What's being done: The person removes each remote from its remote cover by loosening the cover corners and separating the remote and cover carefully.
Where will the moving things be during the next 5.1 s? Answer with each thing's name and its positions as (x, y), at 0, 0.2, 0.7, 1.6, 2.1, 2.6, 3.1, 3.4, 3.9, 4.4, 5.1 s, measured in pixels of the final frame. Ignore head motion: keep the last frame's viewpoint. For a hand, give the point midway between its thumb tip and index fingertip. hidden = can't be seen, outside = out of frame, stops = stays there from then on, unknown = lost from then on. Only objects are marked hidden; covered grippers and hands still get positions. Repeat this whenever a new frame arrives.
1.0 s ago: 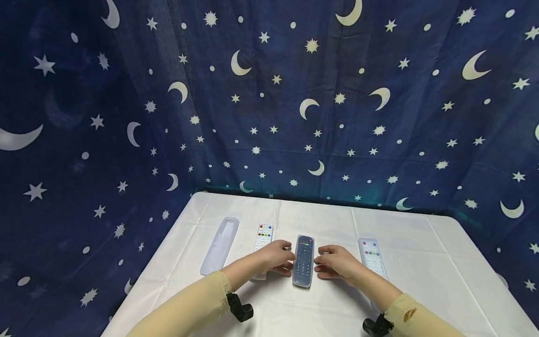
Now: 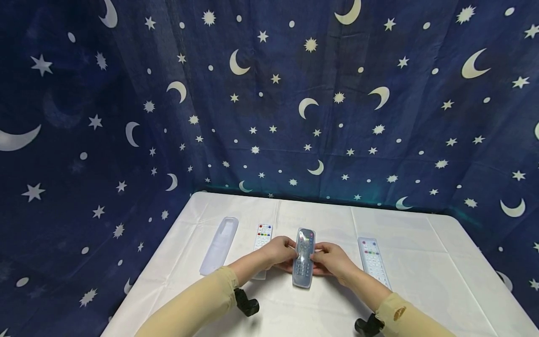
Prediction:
black remote control: (304, 257) (305, 255) (304, 246) (306, 239) (308, 239) (308, 242) (307, 250) (307, 257) (307, 273) (306, 268) (306, 249)
translucent silicone remote cover: (304, 257) (305, 255) (304, 246) (306, 239) (308, 239) (309, 242) (307, 250) (307, 257) (307, 273) (307, 268) (306, 250)
left hand: (301, 255) (301, 251) (301, 243) (302, 238) (303, 241) (297, 241) (297, 249) (302, 257) (302, 270) (302, 261) (302, 238)
right hand: (313, 256) (314, 251) (314, 244) (315, 239) (314, 241) (315, 244) (314, 252) (312, 259) (319, 263) (315, 255) (317, 233)

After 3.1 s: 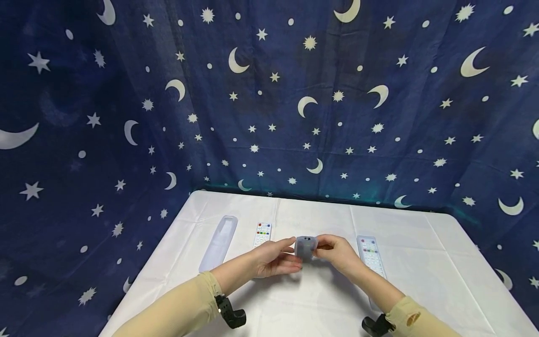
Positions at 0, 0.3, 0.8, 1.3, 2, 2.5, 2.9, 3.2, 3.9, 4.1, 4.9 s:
black remote control: (306, 248) (305, 254) (306, 271) (304, 266) (305, 246) stops
translucent silicone remote cover: (306, 248) (305, 254) (306, 271) (304, 266) (305, 247) stops
left hand: (297, 247) (302, 256) (302, 269) (301, 259) (301, 236) (302, 234) (302, 232) (302, 230) (307, 225) stops
right hand: (313, 250) (311, 257) (318, 261) (314, 253) (316, 232) (317, 230) (316, 228) (316, 230) (313, 225) stops

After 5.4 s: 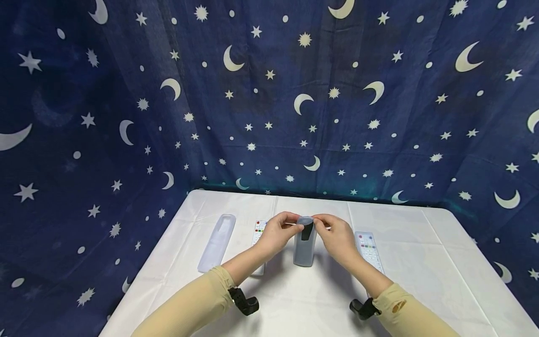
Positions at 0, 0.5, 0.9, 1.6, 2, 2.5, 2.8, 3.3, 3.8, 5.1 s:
left hand: (305, 223) (305, 225) (304, 224) (301, 226) (303, 227) (303, 226) (303, 226) (301, 226) (302, 230) (301, 240)
right hand: (316, 220) (315, 222) (314, 224) (311, 228) (312, 229) (312, 228) (314, 229) (314, 228) (316, 228) (316, 241)

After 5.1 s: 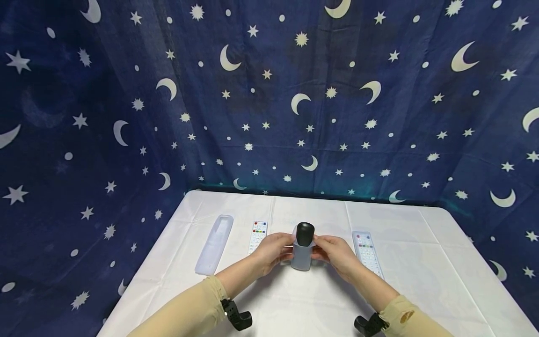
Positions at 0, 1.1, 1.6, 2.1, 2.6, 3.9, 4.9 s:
left hand: (298, 240) (296, 247) (296, 248) (297, 250) (298, 252) (299, 259) (301, 253)
right hand: (313, 242) (314, 252) (315, 254) (314, 255) (313, 253) (313, 260) (313, 222)

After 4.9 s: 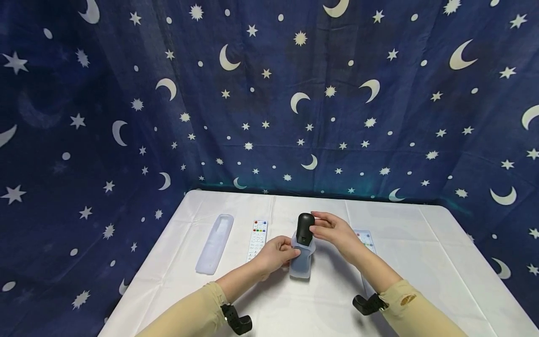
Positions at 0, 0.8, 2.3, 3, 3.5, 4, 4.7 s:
left hand: (300, 252) (300, 249) (302, 257) (296, 238) (297, 244) (293, 248) (296, 241)

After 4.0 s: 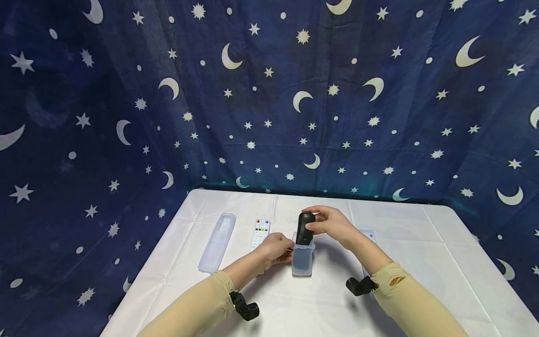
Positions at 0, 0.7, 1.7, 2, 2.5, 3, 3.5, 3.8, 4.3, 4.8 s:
left hand: (295, 247) (298, 240) (308, 244) (309, 244) (311, 255) (295, 241) (295, 243) (294, 244) (294, 245) (309, 246)

